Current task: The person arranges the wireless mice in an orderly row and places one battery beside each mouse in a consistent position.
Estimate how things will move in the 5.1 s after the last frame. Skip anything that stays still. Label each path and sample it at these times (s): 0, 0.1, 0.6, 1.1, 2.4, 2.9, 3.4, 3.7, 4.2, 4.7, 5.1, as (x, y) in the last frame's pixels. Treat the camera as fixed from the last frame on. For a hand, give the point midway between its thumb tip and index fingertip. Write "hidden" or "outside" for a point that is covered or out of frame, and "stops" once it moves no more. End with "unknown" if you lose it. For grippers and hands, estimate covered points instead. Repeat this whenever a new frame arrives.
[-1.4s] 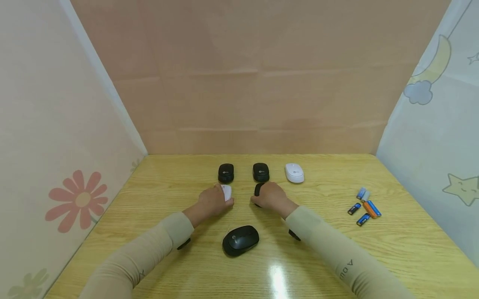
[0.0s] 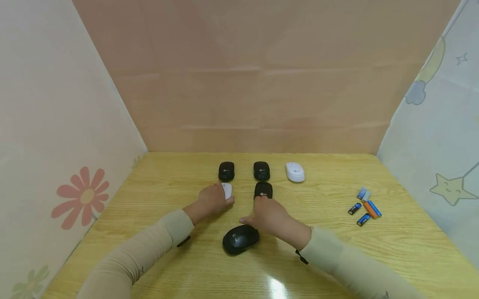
black wireless mouse: (240, 239) (240, 239) (239, 239) (241, 239) (253, 235) (254, 234) (257, 234) (263, 233) (272, 224) (288, 207) (295, 201)
right hand: (253, 219) (251, 225) (239, 246) (241, 246) (255, 238) (249, 242) (256, 243) (263, 239) (273, 226) (289, 208) (297, 198)

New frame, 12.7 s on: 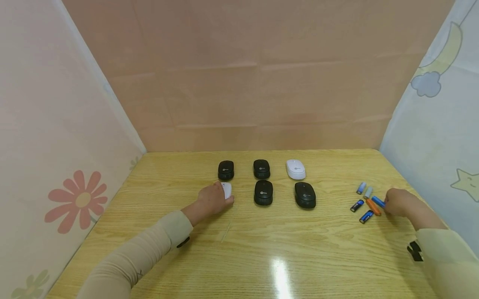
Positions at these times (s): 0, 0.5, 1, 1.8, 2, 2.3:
blue battery: hidden hidden (355, 183) (302, 170) (288, 168) hidden

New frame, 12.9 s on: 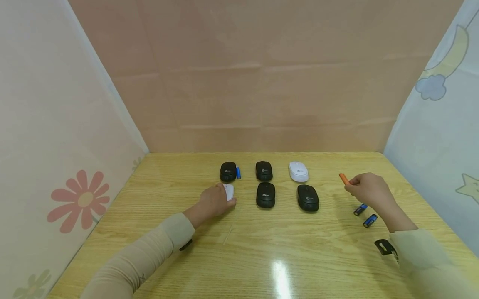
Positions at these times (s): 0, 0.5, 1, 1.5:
orange battery: (345, 180) (315, 171) (294, 168) hidden
right hand: (354, 190) (324, 180) (301, 177) unknown

